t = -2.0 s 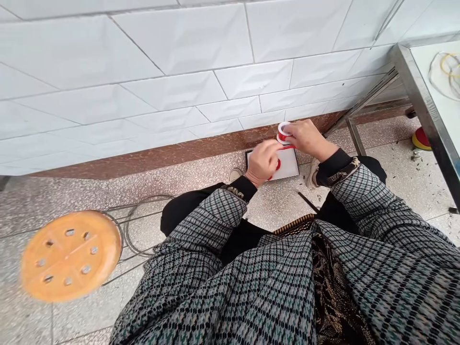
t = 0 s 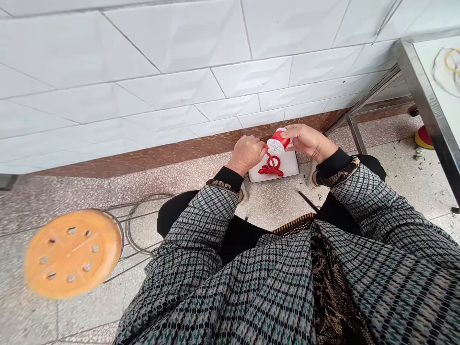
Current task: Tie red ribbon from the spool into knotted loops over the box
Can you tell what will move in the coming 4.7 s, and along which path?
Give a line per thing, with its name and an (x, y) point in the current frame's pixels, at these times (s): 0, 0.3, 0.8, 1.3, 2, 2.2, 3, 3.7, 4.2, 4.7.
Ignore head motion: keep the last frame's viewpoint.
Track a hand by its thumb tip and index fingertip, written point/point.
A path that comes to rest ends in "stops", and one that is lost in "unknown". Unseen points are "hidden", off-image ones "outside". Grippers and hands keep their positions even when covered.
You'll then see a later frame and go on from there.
white spool of red ribbon: (279, 141) (279, 144) (279, 148) (276, 154) (274, 149) (275, 146) (274, 141) (280, 111) (368, 44) (314, 73)
left hand: (268, 147)/(264, 151) (265, 144)/(270, 135) (265, 139)/(270, 137) (261, 140)/(265, 137) (252, 138)/(257, 129) (256, 138)/(261, 127) (274, 153)/(284, 139) (276, 131)/(283, 131) (234, 119)/(240, 110) unknown
right hand: (278, 136)/(281, 136) (274, 144)/(282, 141) (276, 149)/(281, 147) (276, 155)/(278, 153) (274, 151)/(277, 150) (272, 147)/(276, 148) (274, 138)/(274, 139) (279, 116)/(278, 114) (370, 67)/(366, 49) (319, 70)/(306, 65)

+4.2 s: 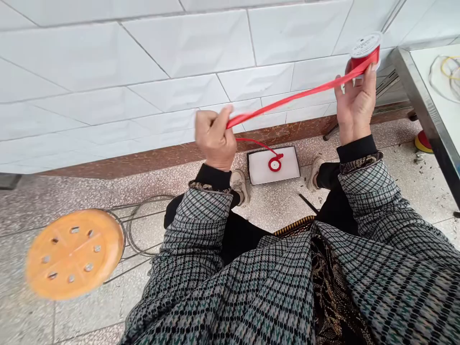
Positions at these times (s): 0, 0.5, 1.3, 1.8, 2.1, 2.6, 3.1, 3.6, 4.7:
white spool of red ribbon: (366, 52) (315, 79) (270, 106) (310, 72) (344, 70) (300, 84) (275, 96) (278, 106) (278, 134)
right hand: (368, 73)/(364, 56) (320, 76)/(307, 72) (271, 110)/(274, 111) (316, 71)/(307, 78) (352, 67)/(338, 75) (303, 82)/(296, 90) (275, 96)/(279, 103) (277, 101)/(283, 109) (277, 133)/(283, 132)

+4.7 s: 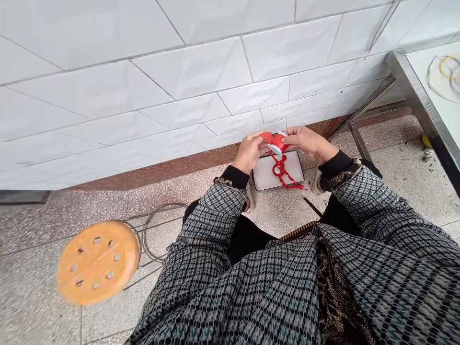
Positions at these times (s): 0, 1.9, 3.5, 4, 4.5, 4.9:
white spool of red ribbon: (278, 143) (277, 142) (305, 116) (285, 128) (285, 126) (286, 125)
left hand: (269, 136)/(271, 134) (273, 145)/(274, 133) (296, 162)/(302, 161) (293, 143)/(292, 131) (296, 139)/(295, 145) (293, 144)/(291, 146)
right hand: (277, 142)/(283, 141) (276, 142)/(279, 144) (301, 119)/(308, 124) (283, 121)/(291, 130) (289, 110)/(290, 126) (288, 110)/(285, 122)

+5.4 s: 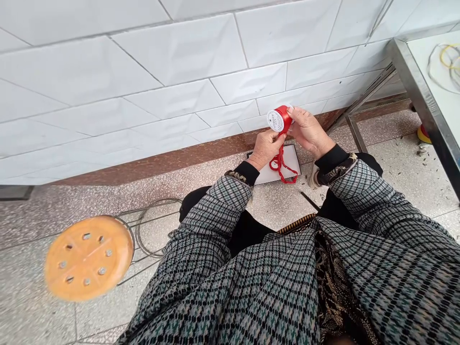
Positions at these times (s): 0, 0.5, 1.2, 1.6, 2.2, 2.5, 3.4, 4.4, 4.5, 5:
white spool of red ribbon: (280, 120) (282, 126) (286, 141) (285, 141) (283, 141) (282, 143) (273, 137) (273, 116) stops
left hand: (284, 135)/(279, 144) (275, 132)/(276, 136) (266, 129)/(272, 130) (265, 129)/(273, 131) (258, 132)/(263, 125) (259, 134)/(266, 125) (280, 142)/(285, 134) (277, 130)/(280, 128) (280, 131)/(281, 129) (277, 129)/(280, 135)
right hand: (286, 103)/(284, 117) (281, 111)/(290, 122) (278, 139)/(288, 140) (279, 139)/(291, 139) (276, 136)/(287, 138) (279, 142)/(286, 143) (273, 133)/(273, 136) (273, 119)/(274, 122) (271, 117)/(274, 122) (268, 113)/(276, 122)

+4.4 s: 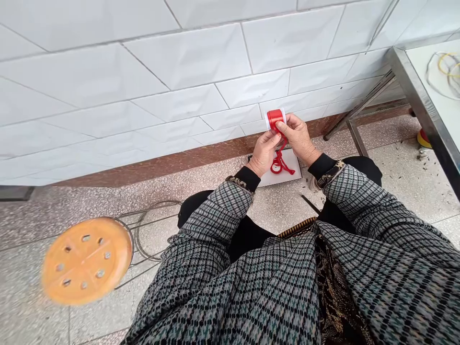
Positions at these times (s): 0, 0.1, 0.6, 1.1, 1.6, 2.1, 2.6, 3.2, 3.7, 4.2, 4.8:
white spool of red ribbon: (276, 120) (275, 120) (275, 121) (279, 122) (277, 131) (277, 141) (274, 147) (271, 147) stops
left hand: (280, 134)/(283, 132) (282, 135)/(283, 133) (279, 133)/(282, 138) (287, 143)/(281, 144) (276, 142)/(275, 148) (266, 137)/(271, 133) (260, 138)/(265, 134) (258, 134)/(260, 130) (259, 141)/(259, 129) (253, 136)/(252, 125) (263, 144)/(258, 125)
right hand: (276, 123)/(277, 126) (274, 121)/(277, 126) (271, 117)/(278, 126) (277, 113)/(279, 122) (276, 121)/(280, 127) (272, 135)/(279, 137) (270, 146)/(277, 145) (270, 146)/(275, 147) (267, 145)/(273, 149) (265, 146)/(269, 148) (268, 137)/(265, 141)

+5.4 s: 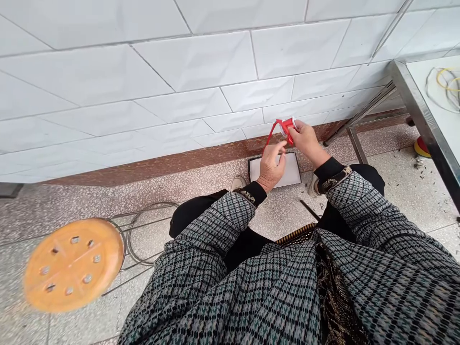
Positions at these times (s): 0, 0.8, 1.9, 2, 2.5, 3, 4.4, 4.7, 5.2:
white spool of red ribbon: (286, 132) (312, 101) (283, 105) (284, 104) (289, 104) (289, 110) (283, 119) (283, 124) (281, 138)
left hand: (280, 152)/(284, 140) (289, 156)/(290, 161) (288, 122)/(285, 124) (289, 123)/(283, 129) (296, 137)/(295, 137) (293, 151)/(291, 150) (290, 142)/(287, 139) (290, 148)/(290, 152) (281, 145)/(281, 148)

